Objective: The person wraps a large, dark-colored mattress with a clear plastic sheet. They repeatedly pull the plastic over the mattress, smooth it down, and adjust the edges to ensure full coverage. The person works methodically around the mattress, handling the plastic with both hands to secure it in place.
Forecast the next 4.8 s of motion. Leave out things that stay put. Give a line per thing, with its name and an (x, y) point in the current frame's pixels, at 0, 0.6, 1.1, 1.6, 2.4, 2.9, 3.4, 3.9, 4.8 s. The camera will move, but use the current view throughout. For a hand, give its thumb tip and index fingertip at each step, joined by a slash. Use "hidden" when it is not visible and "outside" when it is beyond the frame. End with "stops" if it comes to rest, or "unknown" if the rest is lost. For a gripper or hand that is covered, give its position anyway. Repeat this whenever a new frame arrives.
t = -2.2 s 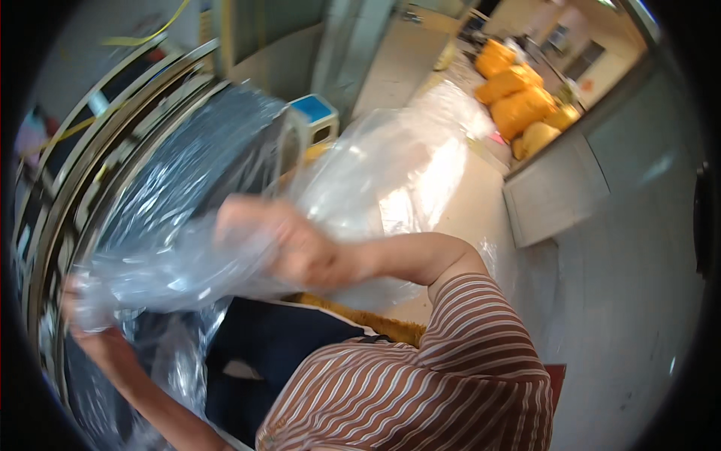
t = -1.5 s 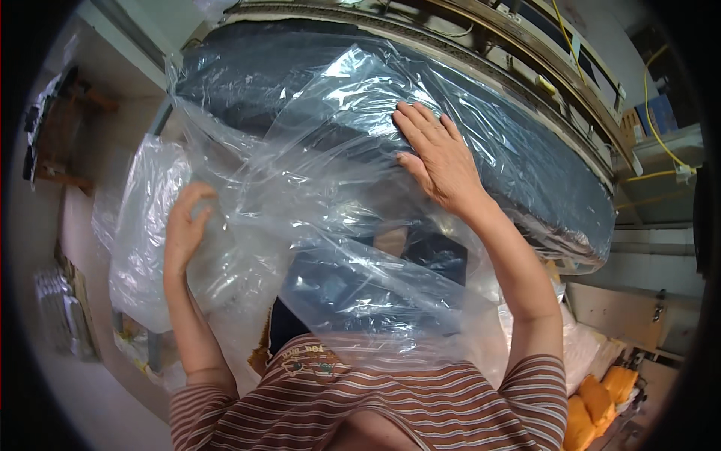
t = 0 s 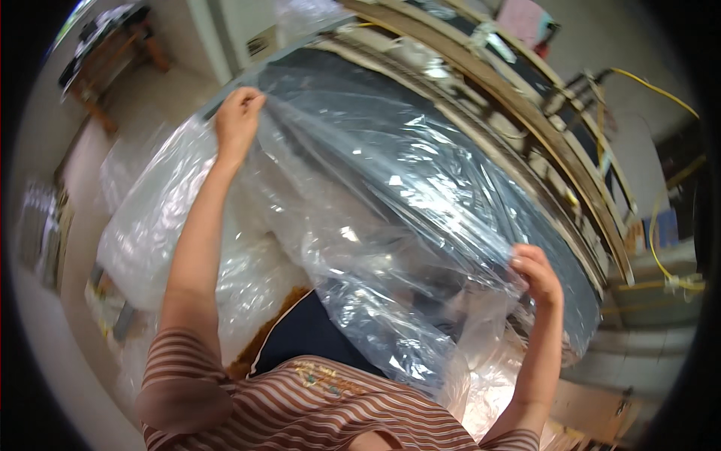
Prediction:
large clear plastic sheet: (377, 225) (367, 209) (406, 252) (490, 291) (457, 285) (453, 303) (475, 276) (441, 227) (463, 237)
left hand: (264, 98)/(262, 97) (255, 68)/(248, 63) (271, 55)/(269, 55) (275, 51)/(271, 48) (215, 36)/(211, 37) (139, 71)/(143, 67) (194, 27)/(203, 25) (339, 42)/(336, 41) (329, 39)/(325, 41)
right hand: (514, 261)/(512, 270) (518, 257)/(522, 266) (454, 374)/(455, 374) (619, 365)/(624, 362) (559, 302)/(574, 287) (561, 301)/(567, 297) (627, 278)/(626, 271) (601, 282)/(601, 281) (611, 275)/(606, 277)

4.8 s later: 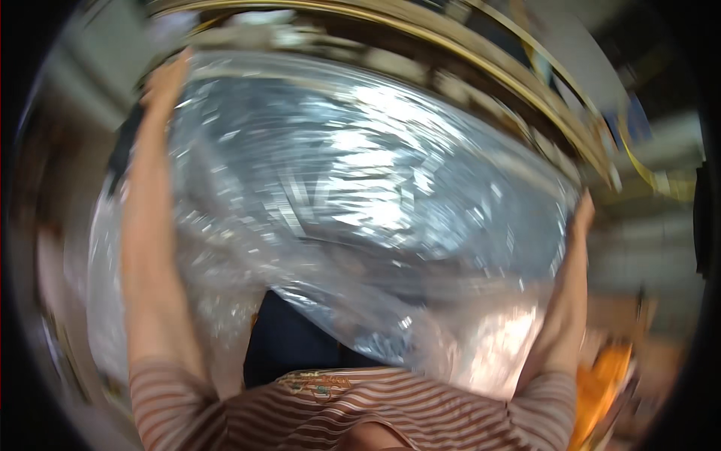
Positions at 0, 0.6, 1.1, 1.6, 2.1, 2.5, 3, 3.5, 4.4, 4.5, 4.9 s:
large clear plastic sheet: (372, 209) (439, 272) (445, 279) (455, 290) (441, 278) (393, 241) (391, 221) (388, 219) (341, 244) (322, 235) (285, 240)
left hand: (140, 75)/(143, 77) (229, 124)/(233, 98) (131, 184)/(127, 178) (103, 275)/(101, 261) (93, 251)/(96, 231) (166, 80)/(165, 80) (182, 61)/(174, 68) (174, 71)/(168, 78) (276, 246)/(276, 232) (207, 285)/(190, 278) (184, 257)/(174, 246)
right hand: (568, 168)/(563, 169) (544, 230)/(555, 218) (524, 247)/(538, 222) (539, 226)/(544, 208) (568, 180)/(564, 177) (552, 173)/(552, 175) (551, 166)/(555, 170) (554, 167)/(551, 176) (461, 234)/(465, 197) (472, 226)/(476, 191) (448, 188)/(452, 166)

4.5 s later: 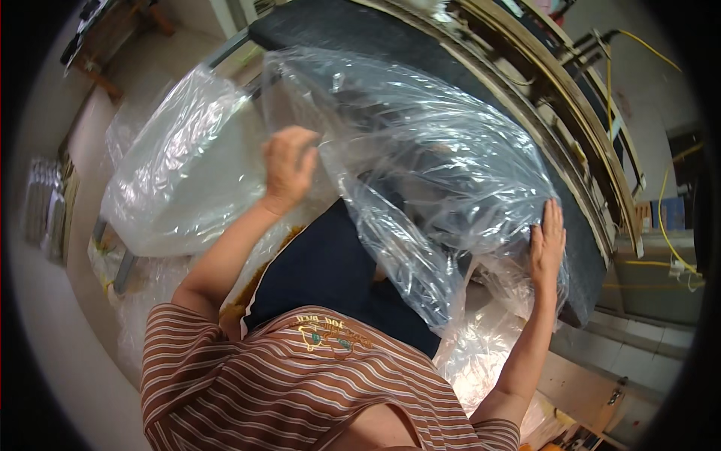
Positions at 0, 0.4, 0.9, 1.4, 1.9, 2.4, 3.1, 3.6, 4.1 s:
large clear plastic sheet: (422, 175) (394, 160) (392, 152) (510, 197) (531, 231) (516, 229) (443, 254) (379, 242) (455, 310)
left hand: (319, 147)/(315, 128) (280, 140)/(275, 128) (251, 160)/(259, 150) (434, 309)/(465, 297) (485, 262)/(513, 254) (451, 266)/(468, 275) outside outside outside
right hand: (538, 226)/(551, 201) (538, 176)/(545, 164) (477, 165)/(473, 167) (526, 240)/(522, 210) (485, 268)/(494, 247) (481, 295)/(510, 272) (472, 374)/(482, 370) (552, 361)/(551, 352) (519, 416)/(519, 413)

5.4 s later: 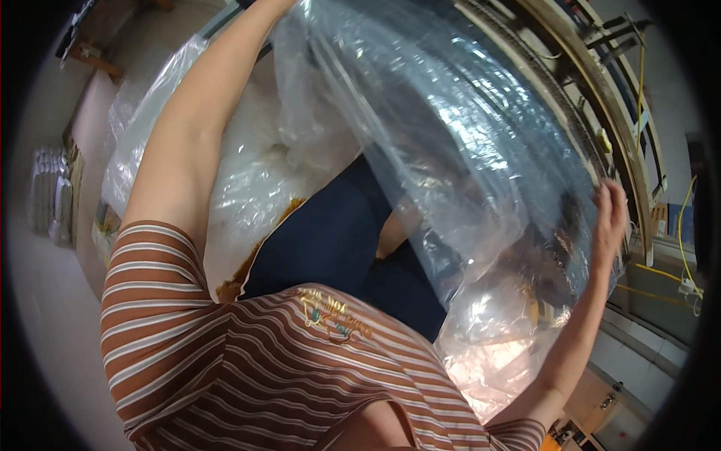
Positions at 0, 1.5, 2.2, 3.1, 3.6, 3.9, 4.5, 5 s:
large clear plastic sheet: (451, 163) (549, 279) (501, 211) (482, 237) (473, 246) (476, 240) (466, 154) (471, 142)
left hand: outside outside outside (168, 3)/(171, 2) (127, 58)/(130, 54) (161, 51)/(165, 47) outside outside
right hand: (603, 196)/(602, 188) (616, 435)/(624, 431) (615, 273)/(624, 278) (593, 284)/(593, 284) (593, 271)/(596, 272) (615, 272)/(614, 269) (624, 256)/(622, 256) (627, 256)/(625, 266)

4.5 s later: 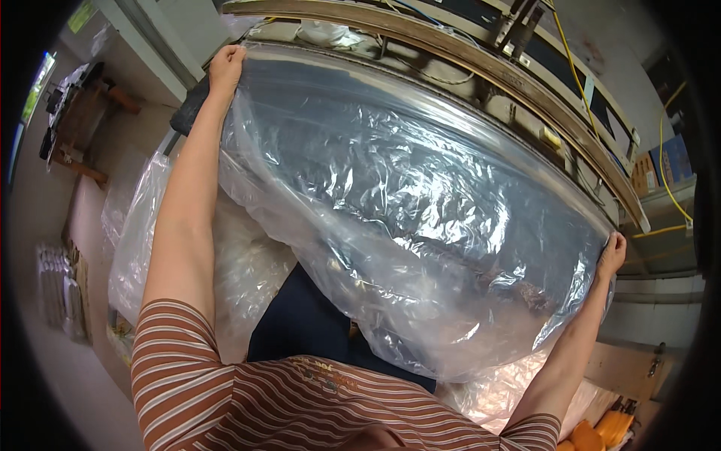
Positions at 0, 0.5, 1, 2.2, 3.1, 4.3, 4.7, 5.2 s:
large clear plastic sheet: (406, 214) (409, 200) (418, 209) (457, 330) (490, 330) (355, 236) (337, 264) (426, 309)
left hand: (242, 49)/(243, 50) (258, 37)/(251, 41) (259, 38)/(257, 46) (278, 189)/(282, 181) (207, 67)/(206, 71) (243, 67)/(242, 73) (243, 63)/(241, 66) (244, 57)/(241, 57)
right hand: (615, 232)/(614, 233) (619, 229)/(621, 239) (629, 234)/(619, 238) (573, 306)/(575, 301) (655, 362)/(653, 354) (410, 276)/(426, 254) (437, 343)/(426, 327) (565, 389)/(566, 371)

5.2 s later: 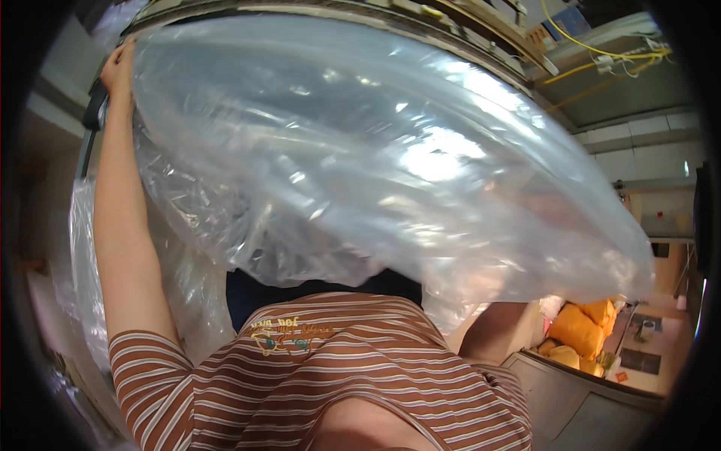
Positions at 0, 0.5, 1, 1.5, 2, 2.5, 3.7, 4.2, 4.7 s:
large clear plastic sheet: (372, 169) (437, 171) (370, 153) (363, 141) (378, 146) (366, 147) (343, 125) (344, 123) (349, 127)
left hand: (132, 43)/(128, 46) (170, 36)/(167, 37) (107, 86)/(101, 90) (106, 83)/(103, 87) (106, 82)/(104, 85) (76, 109)/(75, 107) (117, 41)/(118, 42) (102, 53)/(107, 56) (66, 66)/(67, 70)
right hand: (543, 214)/(534, 200) (660, 220)/(668, 219) (522, 145)/(527, 145) (506, 124)/(514, 129) (534, 123)/(535, 130) (501, 98)/(504, 94) (507, 67)/(507, 69) (517, 69)/(523, 78) (505, 77)/(502, 88)

